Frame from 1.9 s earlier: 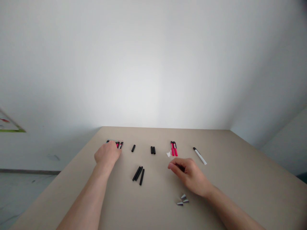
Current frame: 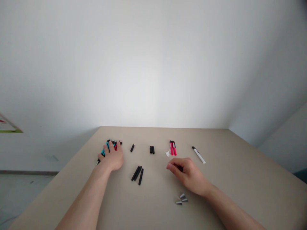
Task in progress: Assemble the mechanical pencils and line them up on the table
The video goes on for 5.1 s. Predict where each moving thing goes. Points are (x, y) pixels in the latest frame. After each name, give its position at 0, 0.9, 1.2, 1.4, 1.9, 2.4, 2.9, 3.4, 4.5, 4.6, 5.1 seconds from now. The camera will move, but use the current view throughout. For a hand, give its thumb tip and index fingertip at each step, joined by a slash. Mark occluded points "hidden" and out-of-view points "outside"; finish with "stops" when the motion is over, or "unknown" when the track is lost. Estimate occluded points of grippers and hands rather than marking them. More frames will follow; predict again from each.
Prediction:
red and black mechanical pencil: (120, 144) (119, 144) (119, 144) (119, 144) (119, 144) (116, 149) (113, 155) stops
short black grip sleeve: (132, 148) (132, 148) (132, 148) (132, 148) (132, 148) (132, 148) (134, 146) (135, 144) (145, 155) (145, 152) (149, 149)
short black grip sleeve: (151, 149) (151, 149) (151, 149) (151, 149) (151, 149) (151, 149) (151, 149) (151, 149) (153, 151) (154, 151) (158, 150)
left hand: (116, 157)/(117, 144) (115, 155)/(116, 144) (115, 155)/(115, 144) (115, 155)/(115, 144) (115, 155)/(115, 144) (118, 151)/(118, 138) (134, 151)/(140, 142) (132, 153)/(143, 145) (150, 156)/(156, 149) (148, 154)/(155, 148) (144, 149)/(149, 147)
right hand: (168, 165)/(172, 174) (169, 165)/(172, 175) (169, 165)/(172, 174) (169, 165)/(172, 175) (169, 165)/(172, 175) (168, 165)/(172, 174) (178, 152)/(179, 160) (181, 150)/(179, 153) (182, 152)/(176, 151) (181, 153)/(175, 150) (180, 153)/(178, 154)

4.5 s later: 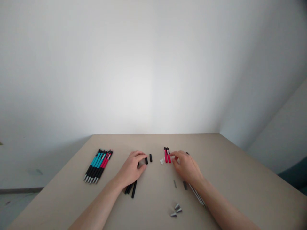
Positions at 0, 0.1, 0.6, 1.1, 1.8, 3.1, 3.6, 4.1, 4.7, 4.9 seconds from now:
red pencil barrel: (169, 155) (169, 155) (171, 155) (173, 154) (148, 157) (141, 160) (143, 164) (145, 163) (140, 152) (139, 151)
short black grip sleeve: (138, 164) (139, 161) (143, 157) (144, 157) hidden hidden hidden hidden hidden hidden
thin white refill tube: (197, 195) (197, 195) (197, 195) (197, 195) (197, 195) (197, 195) (197, 195) (190, 191) (185, 185) (183, 184)
small metal spring: (175, 184) (175, 184) (175, 184) (175, 184) (175, 184) (170, 178) (169, 175) stops
left hand: (144, 164)/(149, 157) (142, 163)/(149, 156) (137, 158)/(142, 155) (139, 160)/(146, 155) (146, 159)/(151, 160) (145, 159)/(145, 165) (149, 163)/(147, 169) (147, 163)/(150, 165) (142, 151)/(145, 155) (141, 151)/(144, 153)
right hand: (175, 159)/(170, 157) (175, 160)/(169, 157) (174, 160)/(172, 161) (177, 158)/(174, 155) (169, 162)/(166, 161) (172, 173)/(169, 175) (183, 172)/(181, 174) (183, 175)/(181, 177) (177, 168)/(176, 173) (175, 166)/(172, 168)

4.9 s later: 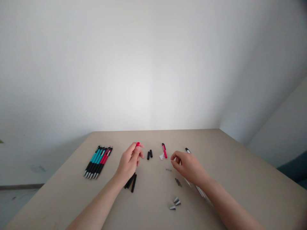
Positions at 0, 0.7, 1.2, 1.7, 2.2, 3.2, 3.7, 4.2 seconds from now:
red pencil barrel: (138, 147) (135, 152) (134, 153) (131, 152) (127, 150) (129, 151) (130, 152) (131, 154)
thin white refill tube: (183, 178) (168, 182) (163, 190) stops
left hand: (140, 146)/(143, 149) (138, 144)/(138, 142) (137, 144)/(136, 145) (133, 143)/(131, 145) (129, 141)/(124, 143) (132, 146)/(131, 147) (132, 146)/(131, 146) (134, 144)/(132, 146)
right hand: (175, 161)/(172, 163) (165, 166)/(162, 170) (162, 173)/(159, 175) (169, 162)/(165, 163) (176, 154)/(172, 151) (165, 169)/(158, 161) (168, 164)/(162, 156) (175, 158)/(171, 158)

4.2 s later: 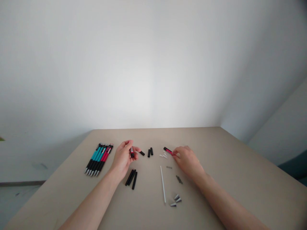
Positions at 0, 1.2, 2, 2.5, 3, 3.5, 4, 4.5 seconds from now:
red pencil barrel: (131, 151) (137, 155) (132, 150) (131, 150) (130, 148) (133, 150) (138, 155) (143, 153)
red pencil barrel: (169, 151) (177, 149) (191, 149) (195, 149) (184, 145) (174, 155) stops
left hand: (135, 142)/(132, 143) (141, 142)/(141, 143) (133, 144)/(133, 144) (133, 144)/(132, 144) (134, 142)/(135, 139) (138, 142)/(141, 143) (144, 148)/(147, 150) (151, 153)/(151, 155)
right hand: (176, 155)/(172, 156) (176, 154)/(177, 152) (188, 146)/(191, 155) (193, 144)/(196, 154) (180, 145)/(175, 144) (175, 156)/(171, 155) (167, 158)/(165, 153) (165, 157)/(164, 156)

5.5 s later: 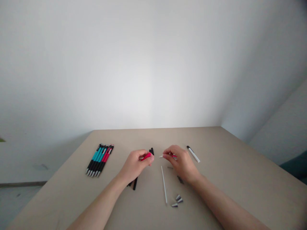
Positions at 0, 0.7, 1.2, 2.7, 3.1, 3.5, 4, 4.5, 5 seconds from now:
small white plastic part: (162, 157) (156, 160) (154, 158) (154, 157) (154, 156) (156, 156) (154, 157) (154, 158) (156, 159)
small white plastic part: (167, 155) (167, 155) (166, 157) (165, 152) (163, 154) (161, 157) (161, 159) stops
left hand: (154, 157)/(153, 163) (157, 160)/(155, 162) (154, 158)/(154, 160) (152, 155)/(154, 157) (153, 156)/(155, 155) (154, 156)/(155, 156) (155, 157)/(156, 156) (157, 160)/(156, 158) (158, 163)/(155, 161)
right hand: (164, 155)/(164, 157) (168, 155)/(165, 151) (168, 157)/(166, 159) (166, 152)/(164, 151) (164, 154)/(162, 155) (163, 157)/(161, 157) stops

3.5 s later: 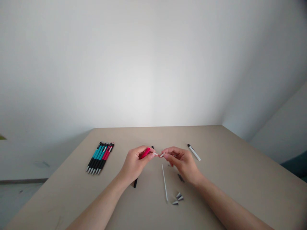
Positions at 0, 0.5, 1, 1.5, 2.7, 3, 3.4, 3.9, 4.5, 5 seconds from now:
red pencil barrel: (145, 153) (146, 154) (147, 156) (148, 157) (148, 155) (149, 156) (149, 156) (150, 155) (154, 157) (151, 159)
small white plastic part: (156, 154) (154, 155) (155, 156) (156, 158) (159, 157) (158, 157) (159, 158) (160, 158) (159, 163) (162, 161)
left hand: (154, 154)/(155, 154) (155, 155)/(156, 154) (157, 158)/(157, 157) (158, 161)/(155, 159) (158, 157)/(156, 159) (159, 157)/(158, 159) (158, 157)/(157, 159) (159, 156)/(158, 164) (161, 160)/(161, 172) (163, 162)/(161, 166)
right hand: (163, 155)/(161, 156) (163, 157)/(161, 157) (163, 158)/(161, 158) (163, 158)/(161, 157) (165, 158)/(163, 159) (165, 158)/(165, 165) (164, 159)/(163, 162) (164, 161)/(160, 160) (162, 159)/(157, 158) (162, 162)/(159, 162)

